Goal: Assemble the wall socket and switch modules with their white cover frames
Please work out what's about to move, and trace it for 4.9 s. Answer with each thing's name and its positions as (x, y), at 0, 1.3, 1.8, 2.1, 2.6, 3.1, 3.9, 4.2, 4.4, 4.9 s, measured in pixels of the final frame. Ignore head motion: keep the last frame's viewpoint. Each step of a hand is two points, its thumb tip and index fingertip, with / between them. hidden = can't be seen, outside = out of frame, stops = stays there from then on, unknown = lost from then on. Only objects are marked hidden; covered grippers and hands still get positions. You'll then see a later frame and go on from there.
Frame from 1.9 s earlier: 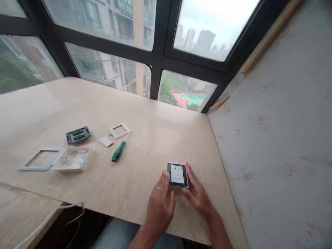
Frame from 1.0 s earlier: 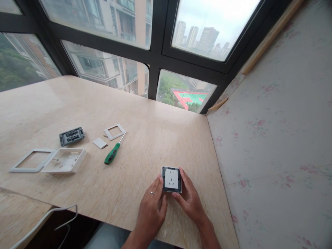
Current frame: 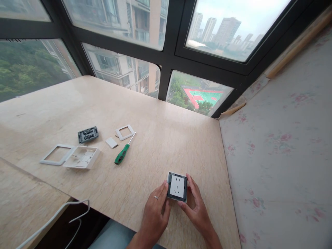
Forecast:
left hand: (164, 201)/(168, 184) (161, 200)/(166, 184) (159, 205)/(166, 184) (160, 208)/(166, 185) (161, 207)/(166, 184) (161, 205)/(165, 184) stops
right hand: (180, 199)/(188, 177) (179, 199)/(185, 177) (177, 198)/(184, 177) (175, 197)/(184, 176) (175, 198)/(184, 176) (175, 198)/(183, 178) (174, 198)/(182, 178) (174, 198)/(182, 179) (174, 198)/(182, 179) (173, 202)/(182, 182)

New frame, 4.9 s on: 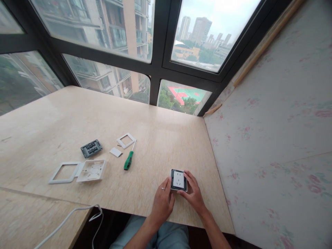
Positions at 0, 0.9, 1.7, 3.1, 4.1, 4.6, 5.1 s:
left hand: (169, 194)/(170, 178) (169, 194)/(170, 183) (171, 194)/(171, 183) (166, 198)/(168, 186) (119, 159)/(121, 154) (119, 157)/(122, 158) (124, 157)/(123, 158)
right hand: (179, 190)/(183, 174) (180, 195)/(182, 178) (180, 195)/(182, 177) (179, 196)/(185, 177) (187, 189)/(188, 176) stops

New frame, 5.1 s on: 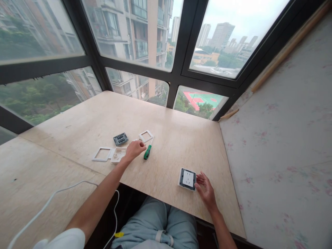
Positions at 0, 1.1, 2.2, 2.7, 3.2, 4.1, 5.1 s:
small metal screw: (146, 145) (196, 175) (198, 176) (198, 178) hidden hidden (194, 177)
left hand: (145, 147)/(144, 149) (191, 174)/(197, 176) (193, 176)/(200, 177) (193, 179)/(200, 181) (194, 179)/(199, 177) (193, 182)/(197, 176) (189, 189)/(187, 168)
right hand: (196, 184)/(201, 172) (193, 187)/(200, 171) (193, 188)/(200, 171) (193, 188)/(200, 171) (193, 188)/(200, 171) (193, 188)/(199, 172) (197, 179)/(194, 177)

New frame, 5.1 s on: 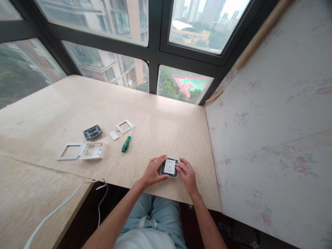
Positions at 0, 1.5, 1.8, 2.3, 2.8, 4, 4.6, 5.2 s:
right hand: (178, 167)/(175, 165) (177, 172)/(174, 169) (177, 170)/(174, 170) (172, 178)/(174, 158) (172, 177)/(172, 158) (179, 166)/(176, 165) (178, 167)/(176, 167) (176, 170)/(176, 170)

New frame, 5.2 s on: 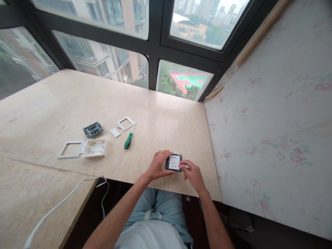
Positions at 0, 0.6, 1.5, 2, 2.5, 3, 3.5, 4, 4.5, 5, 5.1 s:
right hand: (180, 165)/(179, 165) (187, 163)/(184, 163) (187, 162)/(186, 162) (185, 163)/(183, 162) (183, 162)/(181, 161) (181, 163)/(179, 162) stops

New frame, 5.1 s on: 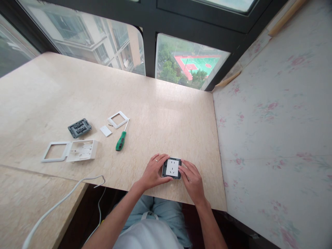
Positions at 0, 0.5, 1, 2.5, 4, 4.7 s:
left hand: (172, 179)/(170, 157) (173, 179)/(171, 157) (172, 179)/(170, 158) (173, 180)/(170, 157) (171, 181)/(169, 156) (166, 187)/(162, 155)
right hand: (182, 170)/(177, 166) (181, 168)/(179, 170) (181, 169)/(178, 170) (173, 180)/(179, 159) (176, 180)/(179, 160) (175, 179)/(183, 157)

